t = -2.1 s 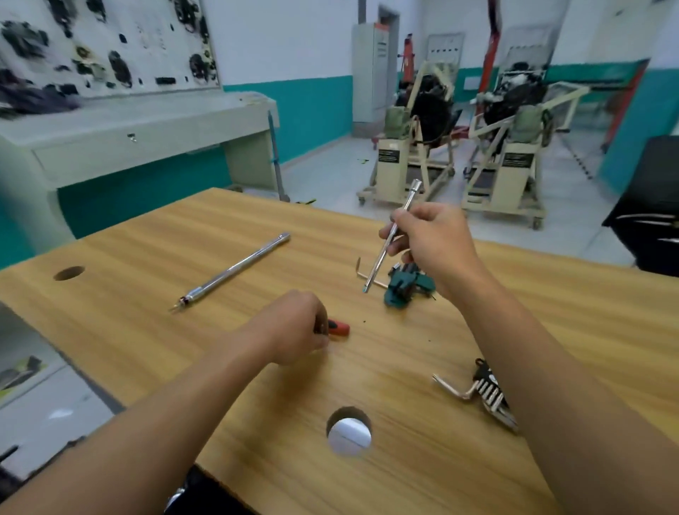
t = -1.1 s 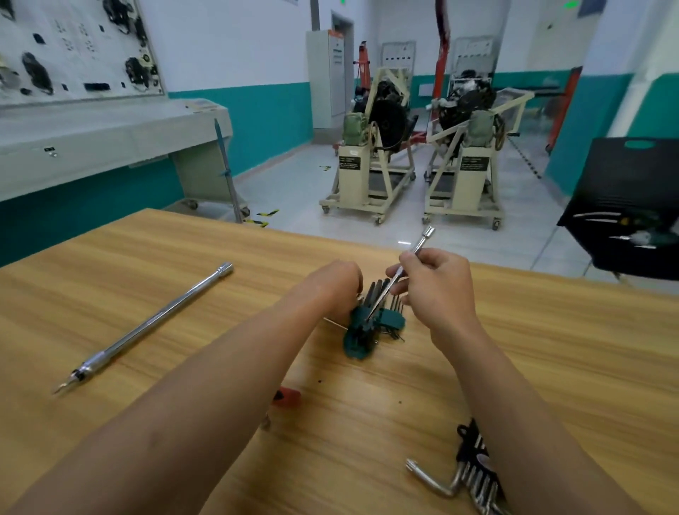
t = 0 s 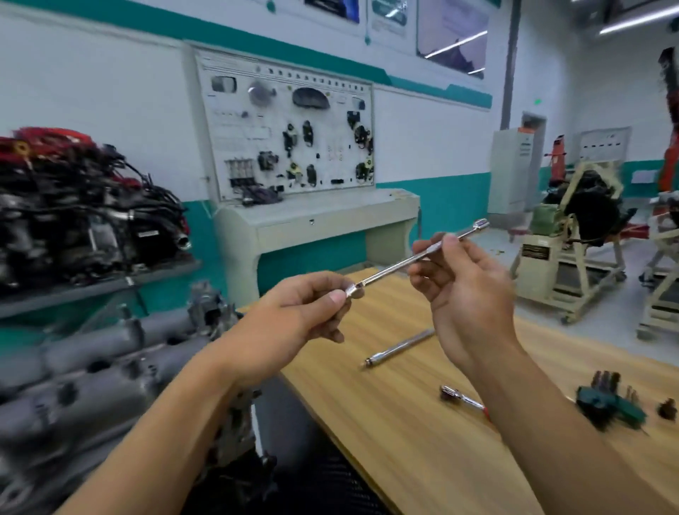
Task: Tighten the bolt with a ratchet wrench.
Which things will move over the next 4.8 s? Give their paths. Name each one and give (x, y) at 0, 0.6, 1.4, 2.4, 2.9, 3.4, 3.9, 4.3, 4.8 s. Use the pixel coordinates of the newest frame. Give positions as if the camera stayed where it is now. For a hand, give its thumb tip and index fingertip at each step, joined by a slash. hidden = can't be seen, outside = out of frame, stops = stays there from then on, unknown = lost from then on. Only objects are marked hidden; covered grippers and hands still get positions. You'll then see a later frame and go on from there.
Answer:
chrome socket extension bar: (420, 255) (137, 215) (23, 251) (78, 221) (99, 222) (89, 213) (101, 210) (122, 248) (147, 260)
small chrome bit socket: (351, 291) (43, 286) hidden outside (3, 299) outside (8, 283) (136, 339) (148, 351)
left hand: (348, 296)/(367, 300) (35, 297)/(70, 301) outside outside/(23, 316) outside/(46, 292) outside/(28, 288) (12, 270)/(34, 282) (154, 305)/(137, 318) (172, 316)/(153, 327)
right hand: (447, 235)/(430, 239) (167, 189)/(136, 205) (63, 228)/(27, 244) (101, 199)/(72, 212) (112, 199)/(86, 210) (99, 189)/(81, 195) (104, 195)/(80, 202) (110, 229)/(111, 256) (135, 247)/(135, 268)

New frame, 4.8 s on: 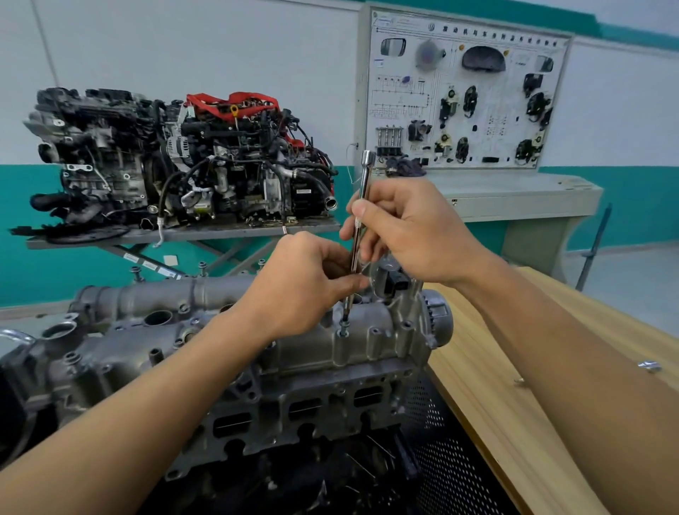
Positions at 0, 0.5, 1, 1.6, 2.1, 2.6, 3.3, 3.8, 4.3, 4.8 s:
chrome socket extension bar: (360, 221) (357, 224) (355, 226) (351, 227) (349, 228) (348, 230) (354, 234) (353, 233) (353, 236) (345, 237)
left hand: (370, 280)/(351, 286) (359, 270)/(361, 279) (369, 257)/(366, 270) (370, 252)/(361, 257) (374, 245)/(352, 267) (374, 257)/(358, 262) (364, 256)/(371, 270) (363, 256)/(367, 272) (356, 272)/(364, 277) (355, 275)/(363, 278)
right hand: (353, 205)/(350, 226) (348, 215)/(341, 223) (353, 208)/(346, 212) (341, 202)/(350, 212) (334, 212)/(351, 215) (328, 209)/(357, 215) (347, 225)/(345, 229) (348, 223)/(345, 225) (349, 224)/(346, 228) (338, 225)/(336, 231)

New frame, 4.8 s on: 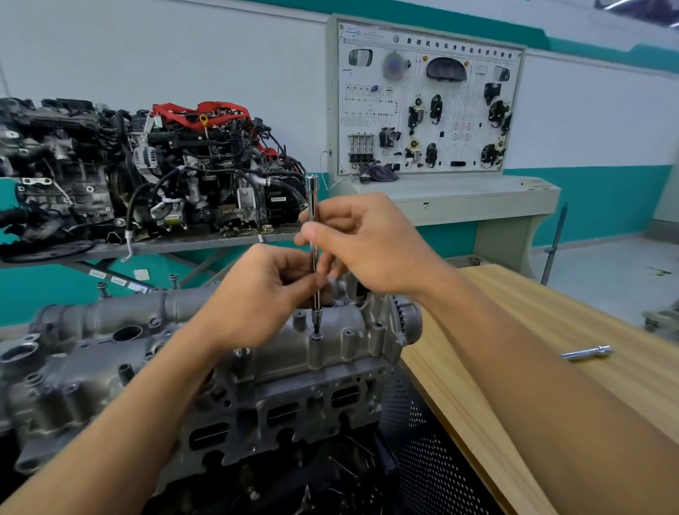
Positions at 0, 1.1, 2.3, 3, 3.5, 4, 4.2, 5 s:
chrome socket extension bar: (314, 242) (318, 241) (240, 219) (226, 234) (228, 238) (226, 238) (232, 239) (223, 241)
small chrome bit socket: (317, 321) (317, 321) (235, 317) (235, 325) (234, 330) stops
left hand: (325, 278)/(333, 280) (336, 270)/(320, 289) (262, 261)/(248, 278) (248, 270)/(253, 271) (244, 279)/(260, 284) (236, 267)/(246, 275) (251, 275)/(240, 277) (242, 283)/(253, 286)
right hand: (307, 230)/(305, 237) (315, 233)/(310, 240) (241, 207)/(226, 223) (212, 227)/(222, 220) (219, 234)/(210, 228) (217, 226)/(214, 234) (203, 232)/(234, 227) (209, 230)/(220, 226)

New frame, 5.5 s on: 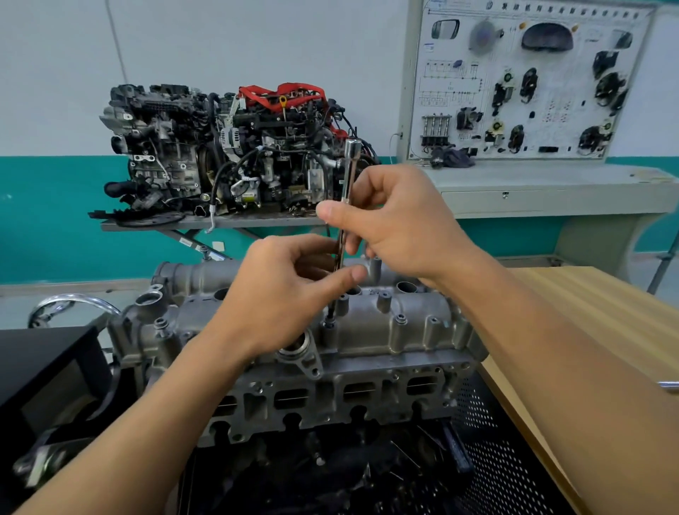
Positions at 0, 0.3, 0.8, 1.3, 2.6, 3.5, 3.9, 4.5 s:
chrome socket extension bar: (345, 217) (341, 217) (347, 222) (333, 223) (219, 194) (241, 203) (249, 203) (233, 203)
small chrome bit socket: (332, 307) (332, 306) (331, 309) (329, 311) (219, 302) (240, 309) (243, 305) (239, 301)
left hand: (358, 266)/(352, 262) (347, 261)/(357, 259) (357, 262)/(348, 258) (349, 265)/(337, 268) (243, 262)/(233, 267) (271, 267)/(249, 263) (271, 257)/(252, 256) (259, 256)/(249, 252)
right hand: (322, 210)/(347, 221) (331, 211)/(329, 220) (318, 210)/(352, 227) (314, 211)/(342, 216) (216, 173)/(215, 204) (231, 188)/(226, 207) (226, 185)/(249, 199) (220, 181)/(221, 212)

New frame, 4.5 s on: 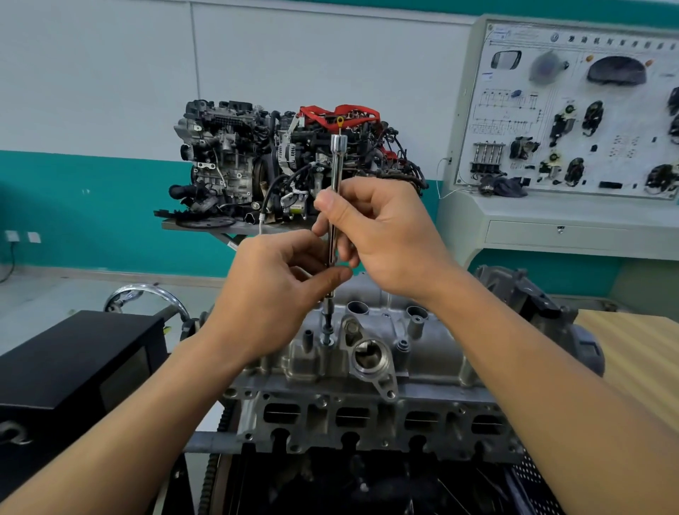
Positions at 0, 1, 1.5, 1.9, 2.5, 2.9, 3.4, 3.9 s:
chrome socket extension bar: (333, 218) (331, 221) (348, 223) (347, 224) (351, 228) (340, 226) (338, 227) (347, 228)
left hand: (349, 271)/(341, 266) (354, 259)/(351, 285) (348, 263)/(360, 273) (353, 254)/(354, 269) (360, 265)/(346, 264) (356, 267)/(342, 264) (356, 270)/(340, 268) (356, 266)/(346, 277)
right hand: (325, 197)/(321, 225) (326, 216)/(313, 223) (339, 188)/(340, 216) (336, 193)/(333, 208) (323, 204)/(350, 224) (321, 210)/(346, 210) (313, 216)/(346, 225) (319, 221)/(358, 231)

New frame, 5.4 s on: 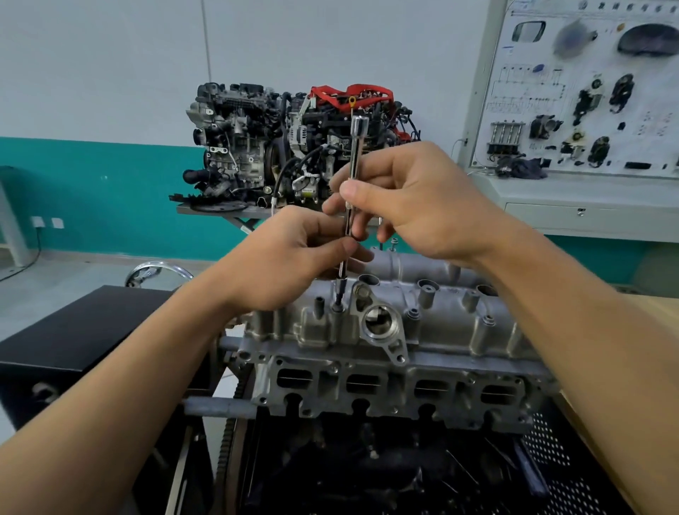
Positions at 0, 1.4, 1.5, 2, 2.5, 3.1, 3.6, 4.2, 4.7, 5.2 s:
chrome socket extension bar: (350, 199) (354, 202) (351, 205) (291, 159) (261, 180) (250, 176) (263, 179) (253, 183) (256, 184) (257, 187)
small chrome bit socket: (339, 291) (342, 290) (340, 292) (279, 264) (255, 276) (253, 274) (257, 274) stops
left hand: (352, 244)/(363, 255) (367, 260)/(342, 281) (365, 257)/(333, 283) (304, 224)/(291, 248) (274, 238)/(271, 247) (266, 232)/(270, 233) (275, 206)/(277, 216) (278, 221)/(266, 228) (273, 219)/(267, 221) (270, 230)/(264, 230)
right hand: (342, 188)/(337, 201) (347, 188)/(349, 217) (343, 186)/(351, 219) (288, 140)/(287, 178) (250, 161)/(250, 189) (233, 161)/(236, 174) (253, 162)/(250, 175) (234, 158)/(256, 174) (233, 158)/(264, 171) (232, 172)/(262, 177)

